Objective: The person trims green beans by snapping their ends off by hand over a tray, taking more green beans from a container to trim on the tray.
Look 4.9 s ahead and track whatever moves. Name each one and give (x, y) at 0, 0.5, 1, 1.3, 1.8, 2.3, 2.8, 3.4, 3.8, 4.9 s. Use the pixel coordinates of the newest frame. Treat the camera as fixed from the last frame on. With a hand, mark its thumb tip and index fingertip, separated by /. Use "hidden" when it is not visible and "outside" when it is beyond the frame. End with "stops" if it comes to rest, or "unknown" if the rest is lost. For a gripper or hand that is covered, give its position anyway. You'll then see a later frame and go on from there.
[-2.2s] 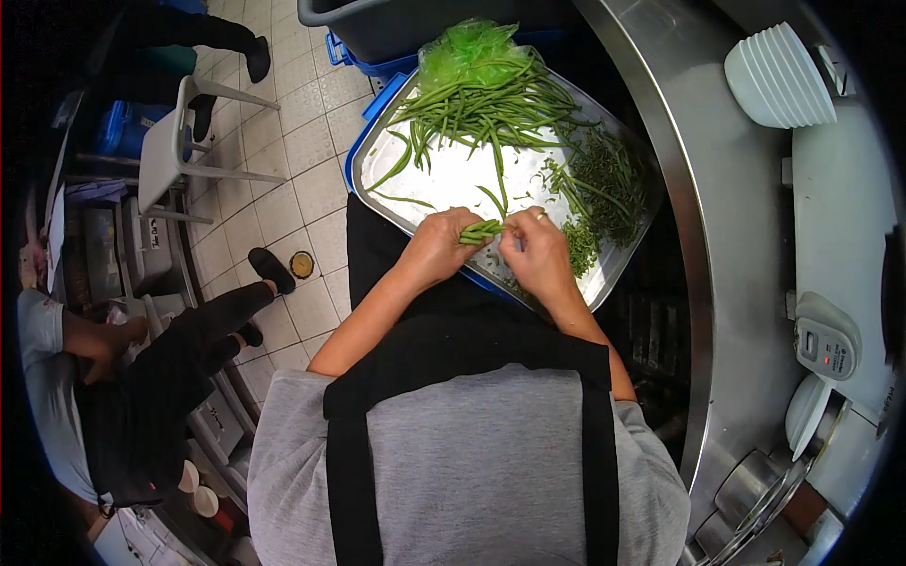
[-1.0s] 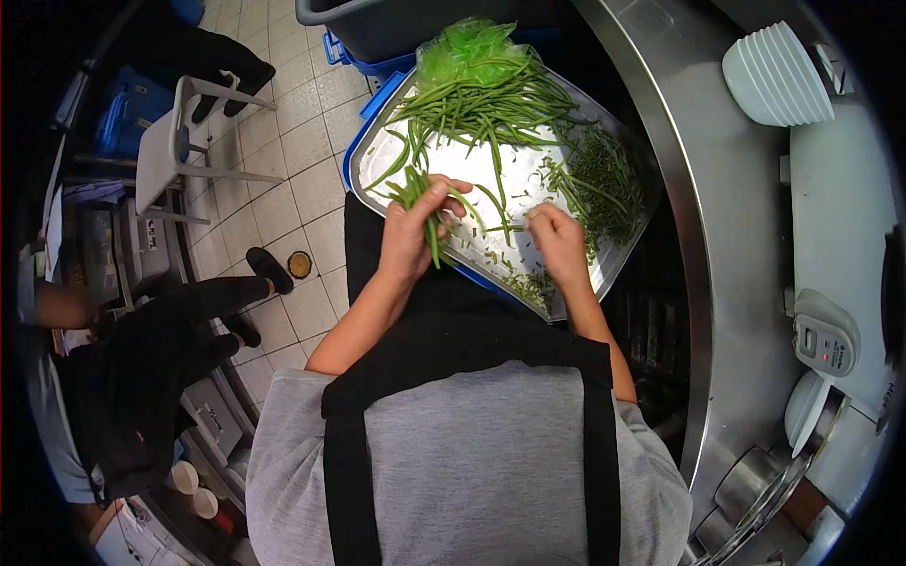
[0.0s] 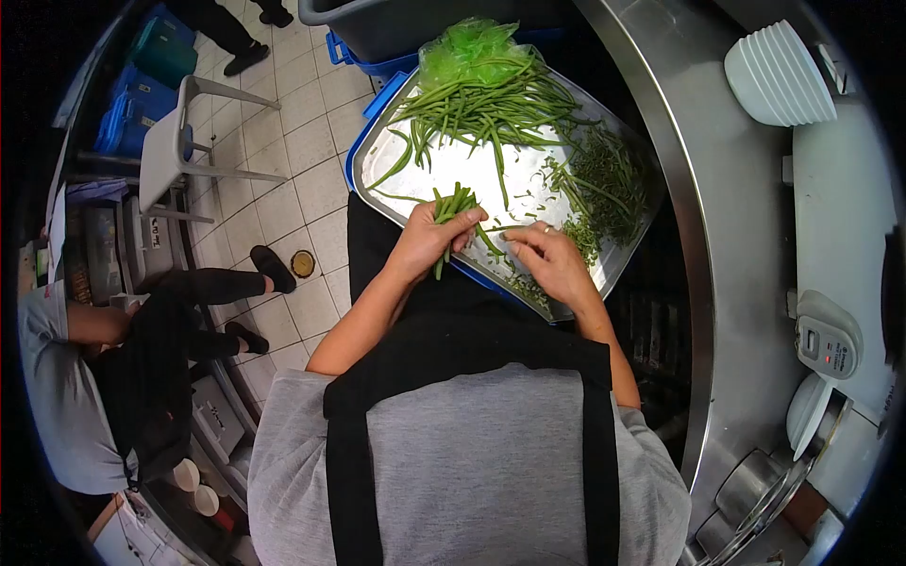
handful of green beans: (450, 216) (440, 214) (338, 221) (378, 208) (451, 225) (419, 212) (385, 217) (350, 216) (369, 208) (468, 219)
left hand: (480, 212)/(482, 222) (470, 210)/(474, 218) (343, 192)/(357, 199) (396, 209)/(394, 209) (463, 238)/(457, 232) (442, 199)/(449, 202) (400, 200)/(409, 203) (360, 196)/(366, 194) (384, 188)/(387, 187) (484, 230)/(478, 229)
right hand: (516, 248)/(511, 237) (508, 248)/(506, 248) (468, 215)/(468, 207) (438, 212)/(442, 206) (485, 217)/(483, 210) (476, 239)/(469, 243) (479, 211)/(479, 212) (455, 219)/(439, 199) (504, 236)/(495, 225) (506, 214)/(505, 213)

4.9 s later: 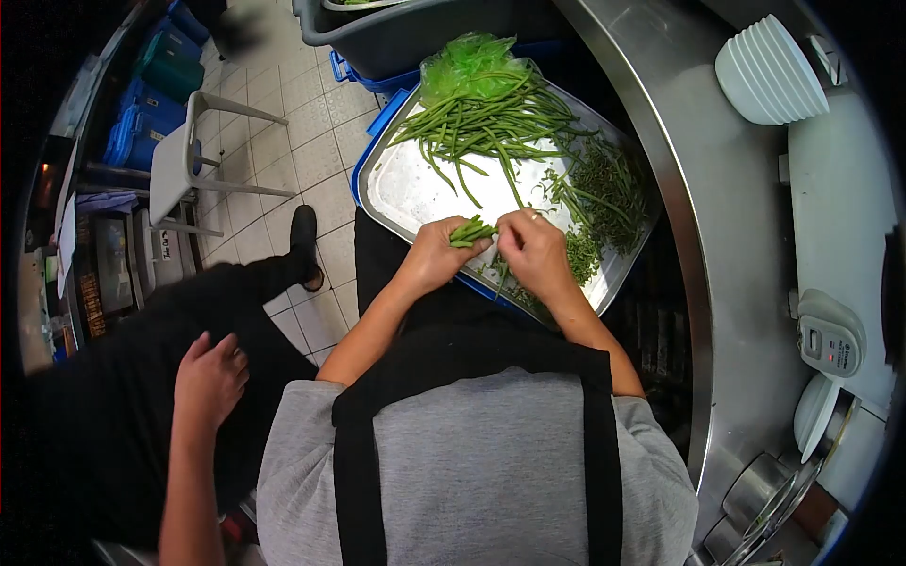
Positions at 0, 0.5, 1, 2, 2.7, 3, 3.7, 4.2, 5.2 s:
handful of green beans: (470, 232) (445, 222) (452, 231) (445, 232) (480, 239) (482, 238) (460, 222) (459, 222) (477, 228)
left hand: (485, 243)/(480, 242) (468, 208)/(476, 207) (480, 220)/(490, 217) (467, 223)/(467, 227) (505, 250)/(498, 254) (506, 246)/(499, 254) (484, 211)/(487, 216) (483, 215)/(481, 221) (502, 237)/(496, 243)
right hand: (506, 227)/(505, 225) (503, 240)/(493, 236) (524, 228)/(520, 243) (532, 239)/(520, 230) (524, 245)/(517, 233) (523, 238)/(520, 234) (523, 255)/(517, 258) (530, 263)/(542, 267) (552, 240)/(545, 239)

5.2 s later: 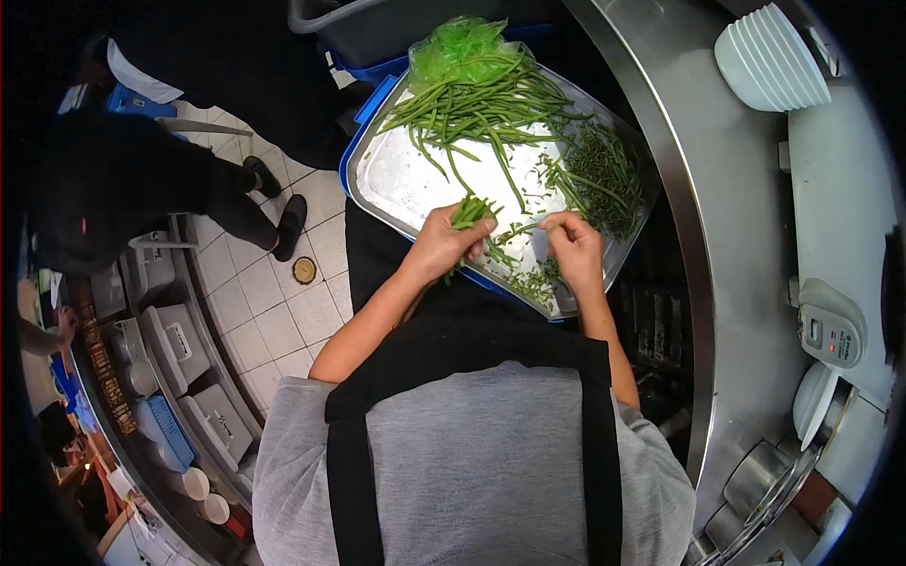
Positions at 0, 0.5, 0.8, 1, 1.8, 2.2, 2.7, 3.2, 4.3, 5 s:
handful of green beans: (470, 215) (453, 214) (396, 204) (400, 201) (466, 222) (423, 207) (377, 207) (435, 209) (409, 208) (383, 202)
left hand: (496, 224)/(490, 230) (479, 211)/(477, 216) (417, 189)/(420, 193) (429, 203)/(423, 205) (487, 233)/(480, 227) (448, 196)/(448, 198) (398, 191)/(400, 191) (445, 217)/(440, 201) (423, 195)/(431, 187) (409, 202)/(405, 196)
right hand: (547, 226)/(540, 225) (512, 236)/(506, 235) (510, 194)/(505, 192) (479, 196)/(482, 193) (511, 212)/(510, 209) (489, 237)/(485, 237) (472, 168)/(467, 165) (478, 215)/(482, 215) (470, 223)/(464, 234) (448, 189)/(453, 186)

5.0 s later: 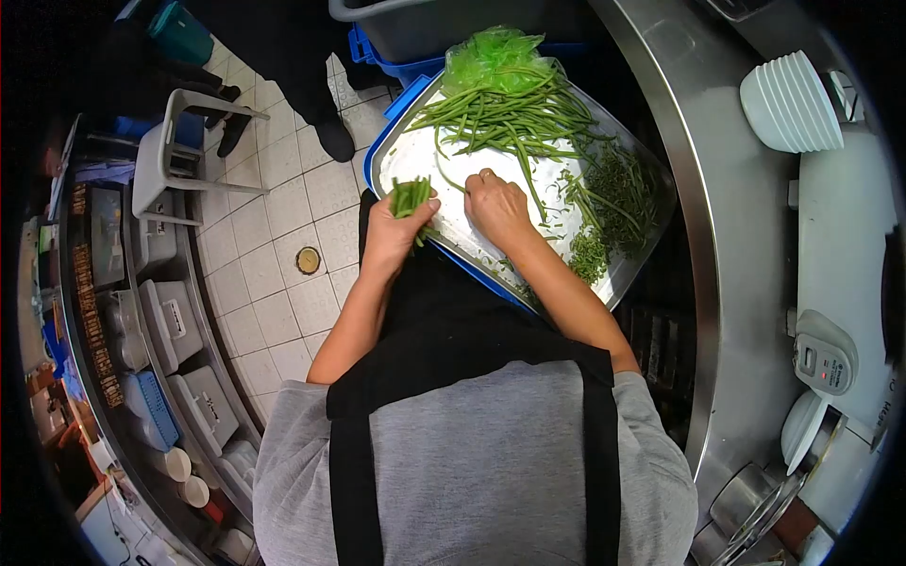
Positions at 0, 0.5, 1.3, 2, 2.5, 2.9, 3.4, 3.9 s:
handful of green beans: (411, 200) (472, 215) (457, 214) outside hidden hidden hidden hidden
green plastic bag: (498, 62) (498, 62) (498, 62) (498, 62) (498, 62) (498, 62) (503, 59) (475, 102)
pile of untrimmed green beans: (507, 117) (507, 117) (507, 117) (507, 117) (507, 117) (520, 122) (502, 165) (507, 173)
left hand: (437, 202)/(432, 196) (490, 226)/(483, 223) (473, 202)/(478, 199) outside (493, 48)/(491, 41) (524, 145)/(524, 109) (521, 88)/(518, 79) (510, 145)/(517, 136)
right hand: (471, 194)/(476, 192) (517, 210)/(517, 209) (512, 249)/(501, 254) (583, 254)/(571, 261) (597, 261)/(596, 252) stops

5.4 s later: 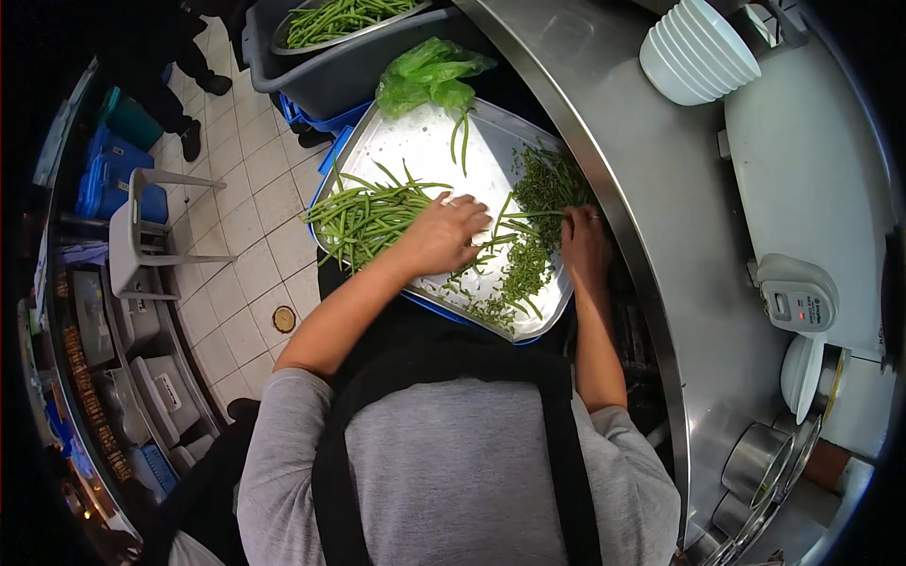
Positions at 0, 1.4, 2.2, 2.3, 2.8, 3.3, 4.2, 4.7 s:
pile of untrimmed green beans: (374, 216) (389, 215) (389, 215) (389, 215) (389, 215) (389, 215) (395, 204) (399, 200)
small bunch of green beans: hidden (488, 260) (485, 267) (488, 269) (451, 247) (433, 259) (390, 227) (400, 227)
left hand: (475, 252)/(488, 218) (482, 272)/(485, 256) (479, 282)/(475, 276) (480, 281)/(477, 281) (439, 234)/(450, 233) (427, 264)/(439, 258) (393, 228)/(385, 231) (409, 227)/(400, 231)
right hand: (564, 221)/(567, 211) (506, 267)/(506, 255) (506, 263)/(502, 255) (519, 251)/(514, 246) (481, 276)/(476, 279) (523, 224)/(511, 235) (532, 254)/(537, 248) (521, 264)/(521, 257)

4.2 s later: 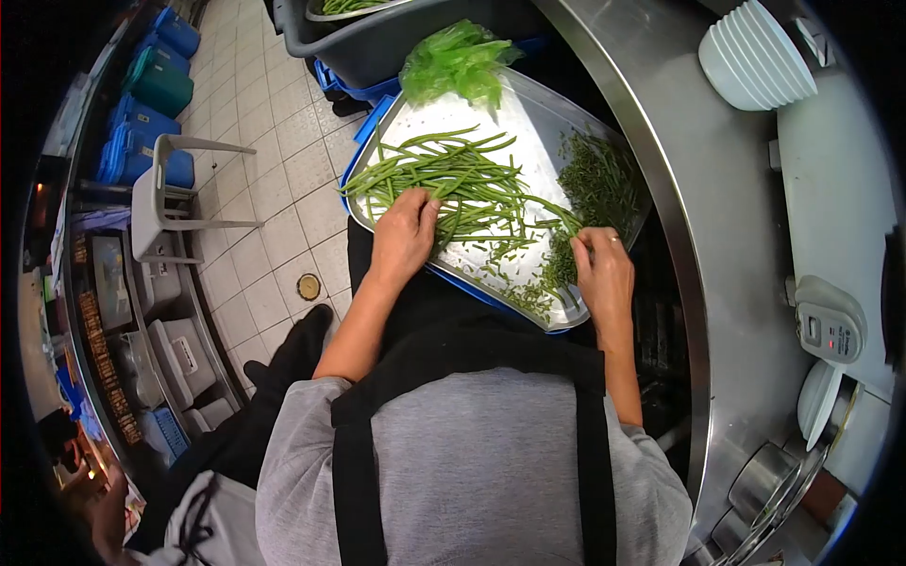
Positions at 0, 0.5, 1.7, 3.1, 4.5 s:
small bunch of green beans: (432, 202) (442, 204) (462, 226) (493, 251) (469, 224)
left hand: (436, 204)/(426, 207) (452, 204)/(441, 207) (484, 221)/(475, 233) (488, 251)/(498, 229) (480, 216)/(487, 222)
right hand: (577, 244)/(583, 238) (567, 254)/(568, 247) (520, 264)/(512, 258) (518, 252)/(521, 245) (557, 228)/(549, 231)

